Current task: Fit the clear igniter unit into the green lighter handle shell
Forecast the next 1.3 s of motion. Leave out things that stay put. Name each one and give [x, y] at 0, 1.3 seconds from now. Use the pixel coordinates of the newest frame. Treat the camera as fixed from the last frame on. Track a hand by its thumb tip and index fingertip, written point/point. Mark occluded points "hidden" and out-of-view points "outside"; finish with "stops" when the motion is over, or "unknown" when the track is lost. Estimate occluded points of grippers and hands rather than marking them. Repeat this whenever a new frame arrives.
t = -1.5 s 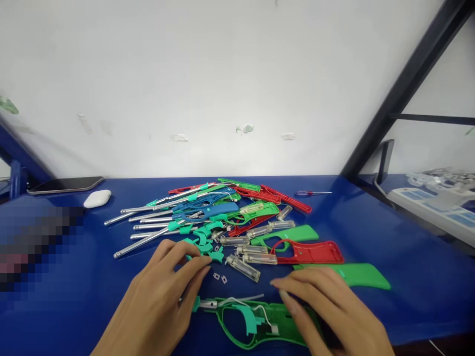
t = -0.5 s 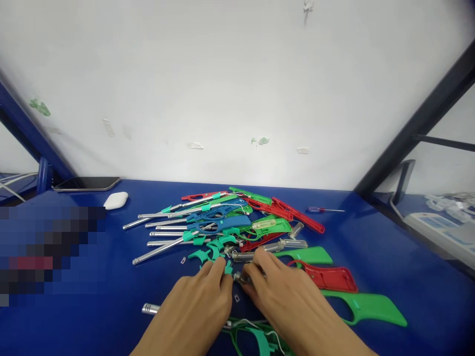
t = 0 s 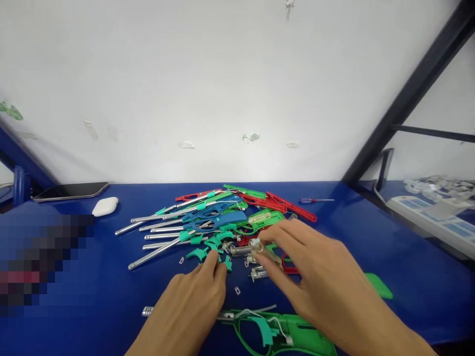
clear igniter unit: [259, 247] [235, 303]
left hand: [196, 292]/[220, 278] [207, 279]/[206, 271]
right hand: [261, 253]/[260, 251] [225, 308]/[231, 314]

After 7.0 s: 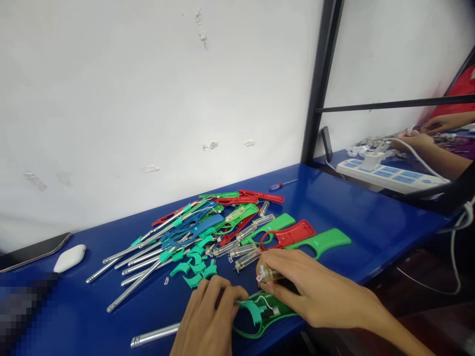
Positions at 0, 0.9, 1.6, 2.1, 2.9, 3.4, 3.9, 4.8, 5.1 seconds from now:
clear igniter unit: [268, 274] [273, 269] [273, 265] [264, 274] [263, 276] [262, 278] [262, 277] [261, 279] [258, 283]
green lighter handle shell with metal tube: [256, 312] [256, 312] [256, 313] [244, 306] stops
small metal clip: [259, 279] [265, 273] [265, 268] [245, 282] hidden hidden hidden hidden hidden
left hand: [224, 315]/[247, 300] [227, 308]/[245, 295] [239, 299]/[245, 298] [225, 297]/[241, 286] [230, 294]/[243, 291] [230, 292]/[244, 292] [231, 293]/[244, 292] [233, 293]/[244, 294] [232, 294]/[244, 296]
right hand: [266, 284]/[276, 292] [260, 286]/[269, 288] [258, 285]/[269, 281] [258, 283]/[251, 274] [258, 285]/[247, 282] [257, 285]/[246, 282] [258, 287]/[248, 283] [258, 286]/[250, 283] [258, 290]/[247, 285]

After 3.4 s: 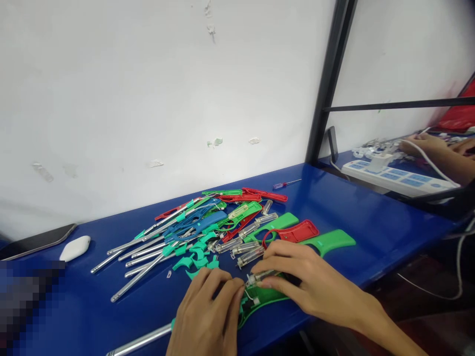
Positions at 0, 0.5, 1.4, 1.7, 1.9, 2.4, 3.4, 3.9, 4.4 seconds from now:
left hand: [233, 288]/[247, 288] [233, 288]/[246, 288] [235, 288]/[246, 290] [234, 290]/[247, 292] [232, 292]/[245, 293] [232, 288]/[245, 290] [247, 315]/[248, 283] stops
right hand: [260, 282]/[249, 279] [260, 283]/[250, 280] [260, 283]/[252, 280] [260, 287]/[250, 281] [258, 288]/[248, 280] [260, 283]/[247, 275] [262, 279]/[257, 278] [263, 279]/[259, 285] [265, 279]/[256, 277]

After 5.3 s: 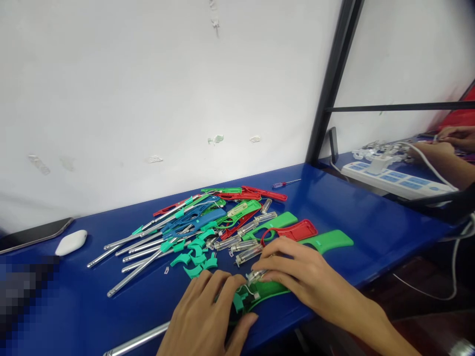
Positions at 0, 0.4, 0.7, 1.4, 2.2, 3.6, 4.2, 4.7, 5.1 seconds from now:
clear igniter unit: [261, 275] [263, 276] [263, 276] [263, 280] [265, 279] [266, 282] [268, 285] [270, 282] [271, 281]
left hand: [242, 310]/[245, 284] [241, 306]/[243, 282] [243, 308]/[245, 280] [243, 307]/[245, 280] [242, 312]/[240, 284] [241, 312]/[235, 288] [241, 309]/[242, 281] [241, 312]/[236, 293] [242, 312]/[238, 298]
right hand: [266, 273]/[252, 270] [266, 275]/[252, 275] [265, 274]/[252, 276] [268, 277]/[252, 280] [268, 275]/[255, 279] [264, 285]/[254, 286] [265, 288]/[255, 289] stops

